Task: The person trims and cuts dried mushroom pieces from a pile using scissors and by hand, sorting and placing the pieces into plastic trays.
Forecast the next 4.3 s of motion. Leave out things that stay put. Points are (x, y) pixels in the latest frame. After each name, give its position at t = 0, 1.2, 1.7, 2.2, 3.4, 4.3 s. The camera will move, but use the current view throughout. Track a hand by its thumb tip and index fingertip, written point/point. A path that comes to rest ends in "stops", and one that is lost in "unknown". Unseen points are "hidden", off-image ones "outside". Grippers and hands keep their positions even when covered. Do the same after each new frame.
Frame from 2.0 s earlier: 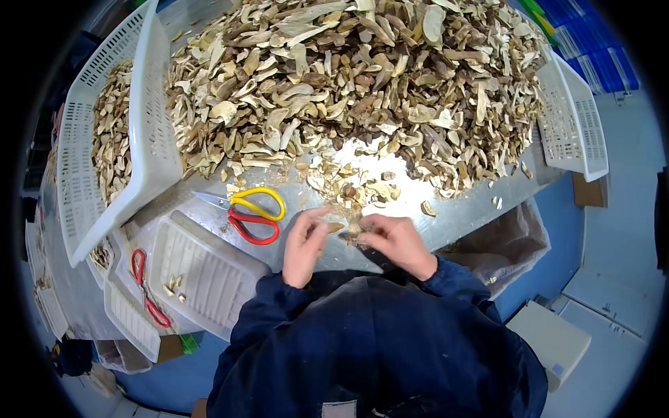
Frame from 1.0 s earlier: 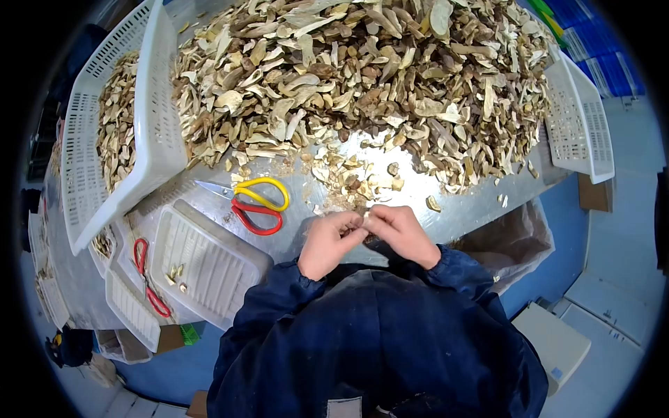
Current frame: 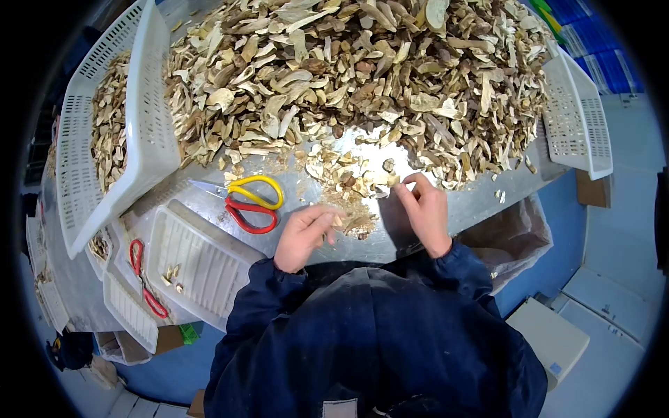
handful of dried mushroom pieces: (337, 222) (361, 234) (362, 246) (325, 242) (317, 236) (310, 235)
left hand: (330, 216)/(341, 217) (360, 238)/(352, 239) (365, 252)/(358, 253) (327, 218)/(339, 206) (310, 210)/(321, 207) (297, 211)/(318, 194)
right hand: (397, 186)/(401, 191) (374, 221)/(376, 222) (364, 232)/(372, 252) (380, 187)/(382, 190) (338, 160)/(343, 152) (344, 184)/(348, 177)

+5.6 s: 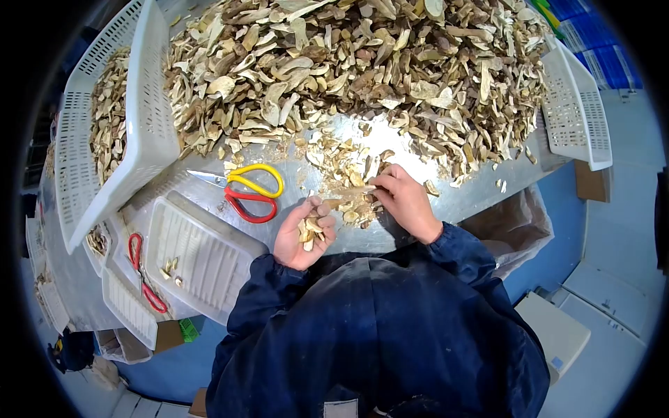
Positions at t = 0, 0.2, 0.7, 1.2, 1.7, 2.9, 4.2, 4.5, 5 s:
scissors with red and yellow handles: (235, 186) (235, 186) (235, 186) (235, 186) (235, 186) (277, 191) (440, 214) (444, 217) (458, 222)
handful of dried mushroom pieces: (310, 231) (316, 234) (332, 236) (338, 241) (327, 239) (269, 261) (195, 253) stops
long dried mushroom slice: (350, 192) (357, 195) (332, 212) (334, 218) hidden (253, 258) hidden hidden hidden
left hand: (306, 203)/(314, 203) (313, 206)/(325, 205) (330, 209)/(338, 202) (341, 215)/(346, 208) (316, 204)/(328, 213) (270, 247)/(279, 233) (197, 239)/(175, 219) (388, 183)/(397, 155) (382, 164)/(394, 150)
right hand: (379, 191)/(375, 182) (378, 193)/(380, 194) (367, 215)/(367, 207) (360, 231)/(361, 235) (375, 179)/(384, 187) (285, 213)/(276, 171) (423, 224)/(427, 204) (429, 226)/(434, 206) (451, 227)/(445, 210)

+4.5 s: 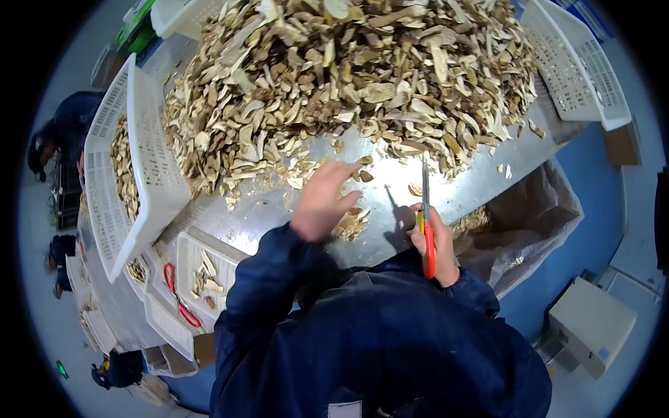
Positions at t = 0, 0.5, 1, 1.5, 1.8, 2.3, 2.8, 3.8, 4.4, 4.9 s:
scissors with red and yellow handles: (426, 219) (451, 221) (454, 222) (473, 220) (448, 223) (409, 237) (430, 229) (440, 224) (424, 238) (411, 246)
small bunch of dried mushroom bits: (365, 169) (363, 171) (344, 162) (365, 163) (377, 164) (370, 193) (339, 198) (336, 196) (373, 184) (367, 204)
left hand: (356, 195)/(357, 166) (359, 175)/(366, 159) (331, 134)/(338, 135) (409, 149)/(405, 148) (376, 163)/(379, 151) (372, 186)/(373, 181) (336, 169)/(339, 173) (343, 199)/(339, 198) (368, 184)/(367, 182) (374, 206)/(369, 204)
right hand: (408, 231)/(415, 209) (432, 229)/(430, 211) (434, 229)/(434, 210) (451, 223)/(453, 207) (427, 232)/(437, 213) (390, 255)/(404, 222) (409, 239)/(418, 227) (425, 229)/(428, 229) (408, 254)/(421, 231) (394, 261)/(410, 232)

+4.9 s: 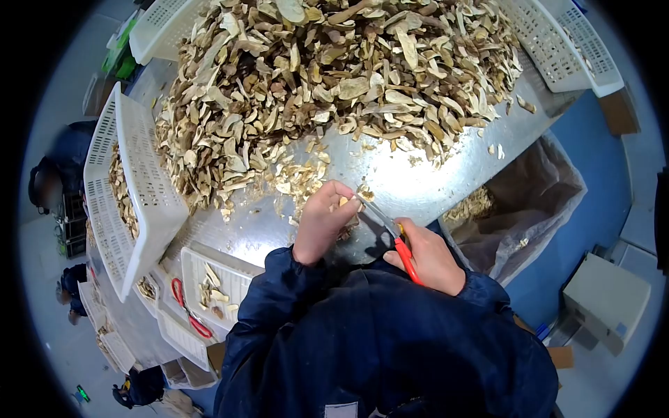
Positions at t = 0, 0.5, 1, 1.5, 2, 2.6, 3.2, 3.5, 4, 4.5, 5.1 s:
scissors with red and yellow handles: (398, 239) (414, 218) (432, 209) (434, 210) (425, 217) (418, 222) (405, 230) (405, 231) (415, 222) (410, 222) (405, 231)
small bunch of dried mushroom bits: (346, 202) (226, 252) (207, 287) hidden hidden hidden hidden hidden hidden hidden hidden
bunch of pale dried mushroom slices: hidden hidden hidden hidden hidden (351, 163) (352, 186) (346, 202) (294, 195) (311, 188) (333, 177)
left hand: (357, 203)/(353, 201) (220, 246)/(224, 242) (282, 198)/(273, 175) (319, 166)/(322, 158) (357, 129)/(352, 114) (341, 157)/(349, 147) (360, 190)/(354, 177) (361, 211)/(349, 196) (300, 176)/(299, 182) (319, 162)/(311, 150) (328, 184)/(331, 180)
right hand: (385, 257)/(399, 225) (398, 229)/(408, 214) (415, 218)/(420, 207) (416, 221)/(423, 205) (408, 229)/(422, 204) (400, 238)/(415, 208) (392, 250)/(407, 211) (393, 254)/(407, 217) (396, 236)/(413, 215) (394, 235)/(412, 214) (391, 246)/(406, 213)

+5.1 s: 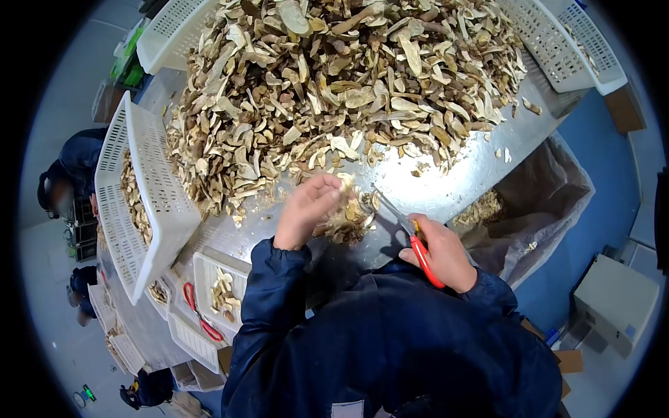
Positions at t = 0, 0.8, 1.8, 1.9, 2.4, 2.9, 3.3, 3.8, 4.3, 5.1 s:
scissors with red and yellow handles: (413, 236) (423, 226) (423, 225) (421, 225) (420, 225) (421, 226) (413, 230) (410, 231) (409, 238) (424, 224)
bunch of pale dried mushroom slices: (342, 185) hidden (282, 184) (301, 190) (285, 205) (309, 187) (331, 172) (316, 188) (284, 206) (346, 155)
left hand: (337, 192)/(340, 188) (314, 158)/(307, 149) (292, 175)/(300, 167) (300, 185)/(310, 179) (287, 181)/(291, 180) (342, 158)/(348, 150) (318, 156)/(327, 156) (340, 188)/(339, 179) (284, 192)/(291, 185) (344, 160)/(336, 153)
right hand: (399, 252)/(413, 218) (408, 239)/(425, 222) (407, 239)/(425, 223) (405, 237)/(423, 222) (405, 237)/(424, 223) (406, 237)/(424, 223) (396, 250)/(412, 218) (396, 254)/(411, 215) (392, 257)/(407, 232) (408, 234)/(425, 216)

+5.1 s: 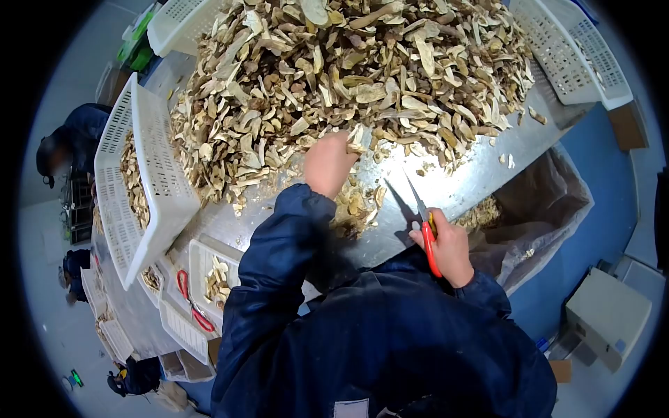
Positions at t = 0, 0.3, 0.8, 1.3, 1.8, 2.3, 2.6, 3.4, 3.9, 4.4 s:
scissors with red and yellow handles: (426, 223) (427, 226) (418, 233) (409, 239) (425, 222) (434, 210) (415, 198) (425, 209) stops
bunch of pale dried mushroom slices: (354, 148) (357, 167) (361, 187) (362, 203) (214, 270) (215, 277) stops
left hand: (351, 154)/(343, 147) (358, 167)/(352, 156) (357, 194)/(354, 180) (358, 207)/(356, 197) (218, 279)/(207, 268) (339, 183)/(338, 156) (341, 215)/(348, 187) (310, 153)/(307, 142) (301, 175)/(319, 166) (313, 187)/(322, 165)
right hand: (410, 232)/(428, 215) (411, 241)/(428, 216) (402, 252)/(418, 222) (394, 252)/(409, 235) (409, 236)/(420, 229) (421, 220)/(438, 227) (401, 210)/(423, 217) (412, 220)/(431, 218) stops

